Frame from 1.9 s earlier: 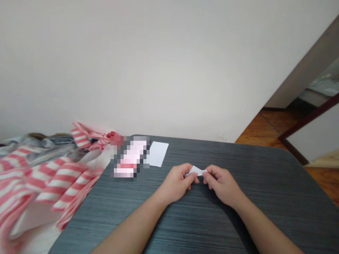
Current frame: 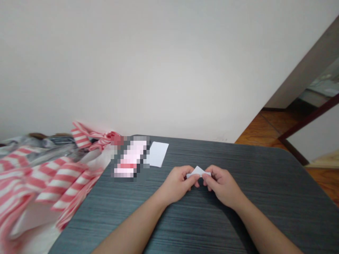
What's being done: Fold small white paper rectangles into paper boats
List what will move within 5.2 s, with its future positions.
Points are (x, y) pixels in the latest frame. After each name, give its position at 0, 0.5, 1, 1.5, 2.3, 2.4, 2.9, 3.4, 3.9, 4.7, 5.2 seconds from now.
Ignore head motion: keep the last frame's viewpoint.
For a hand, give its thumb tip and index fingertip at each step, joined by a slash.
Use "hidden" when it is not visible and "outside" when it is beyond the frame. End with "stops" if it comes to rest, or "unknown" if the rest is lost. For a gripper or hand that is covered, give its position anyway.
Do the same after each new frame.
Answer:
left hand: (199, 176)/(198, 185) (197, 171)/(196, 182) (196, 170)/(194, 180) (199, 176)/(199, 179) (199, 175)/(198, 184) (198, 173)/(198, 183) (198, 173)/(197, 173) (197, 175)/(197, 176) (197, 173)/(198, 178) (197, 171)/(197, 176) (198, 174)/(199, 180)
right hand: (204, 176)/(205, 182) (206, 172)/(207, 180) (206, 172)/(208, 179) (204, 174)/(206, 181) (202, 177)/(203, 182) (204, 175)/(203, 180) (205, 174)/(205, 180) (207, 171)/(208, 180) (207, 169)/(207, 174) (205, 175)/(198, 173) (204, 172)/(202, 177)

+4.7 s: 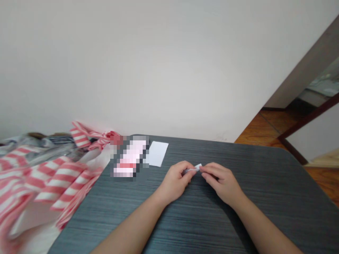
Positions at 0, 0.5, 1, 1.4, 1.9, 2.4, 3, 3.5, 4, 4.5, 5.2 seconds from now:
left hand: (196, 170)/(196, 175) (197, 173)/(199, 179) (198, 178)/(200, 175) (196, 174)/(197, 177) (196, 172)/(196, 176) (196, 173)/(195, 177) (198, 174)/(199, 180) stops
right hand: (204, 174)/(197, 172) (204, 172)/(201, 176) (203, 171)/(201, 176) (201, 173)/(199, 176) (201, 174)/(201, 173) (201, 173)/(203, 180) (203, 174)/(203, 181) (203, 174)/(203, 180) (201, 175)/(200, 178) (203, 176)/(199, 178) (203, 176)/(199, 182)

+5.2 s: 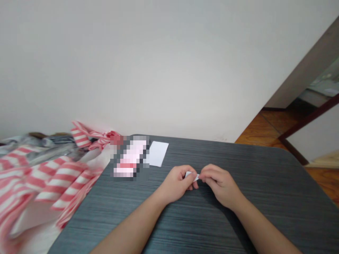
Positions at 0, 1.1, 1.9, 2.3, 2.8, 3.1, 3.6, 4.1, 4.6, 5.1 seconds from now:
folded white paper: (192, 175) (192, 176) (194, 175) (196, 173) (198, 175) (197, 181) (200, 172) stops
left hand: (198, 175)/(198, 182) (197, 176)/(199, 184) (198, 174)/(199, 180) (198, 172)/(197, 180) (193, 166)/(197, 175) (194, 179)/(203, 177) (197, 176)/(198, 180) (198, 176)/(197, 177) (195, 173)/(197, 176) (197, 175)/(199, 176)
right hand: (204, 176)/(199, 182) (201, 177)/(202, 186) (203, 176)/(204, 184) (205, 173)/(206, 180) (205, 171)/(206, 177) (202, 174)/(204, 182) (207, 169)/(203, 177) (206, 173)/(208, 181) (206, 174)/(206, 182) (206, 171)/(208, 179)

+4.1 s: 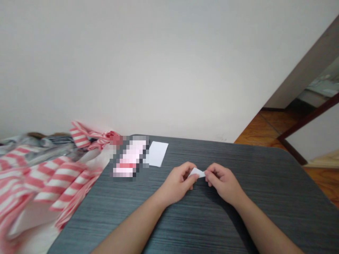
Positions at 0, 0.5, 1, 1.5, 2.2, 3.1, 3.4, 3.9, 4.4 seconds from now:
right hand: (206, 173)/(208, 180) (206, 174)/(206, 181) (206, 170)/(208, 179) (207, 170)/(205, 173) (205, 176)/(196, 173) (203, 173)/(201, 178) stops

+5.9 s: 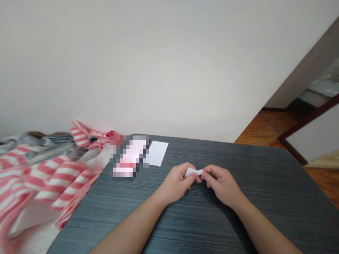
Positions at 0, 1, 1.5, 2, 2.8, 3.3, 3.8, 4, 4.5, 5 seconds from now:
right hand: (203, 175)/(202, 181) (203, 175)/(204, 181) (203, 176)/(199, 178) (204, 176)/(199, 182) (202, 176)/(202, 186) (202, 178)/(202, 186) stops

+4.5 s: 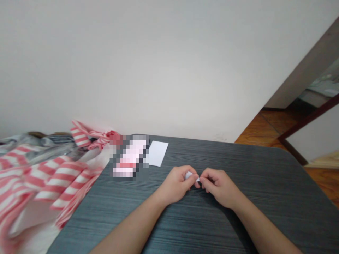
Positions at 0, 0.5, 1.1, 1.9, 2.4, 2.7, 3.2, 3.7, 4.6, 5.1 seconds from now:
folded white paper: (191, 176) (191, 176) (199, 169) (200, 169) (198, 175) (199, 176) (197, 172) (197, 174) (199, 176) (201, 174)
left hand: (197, 177)/(198, 183) (197, 177)/(198, 183) (194, 168)/(195, 174) (196, 170)/(198, 175) (196, 174)/(200, 169) (200, 179)/(204, 174) (200, 177)/(200, 172) (200, 177)/(200, 171) (201, 178)/(201, 172) (197, 173)/(200, 168)
right hand: (201, 180)/(202, 188) (201, 180)/(201, 188) (207, 174)/(209, 182) (209, 172)/(210, 178) (207, 172)/(207, 179) (205, 168)/(205, 175) (209, 168)/(205, 171) (214, 177)/(211, 174) (201, 178)/(198, 173) (206, 172)/(199, 171)

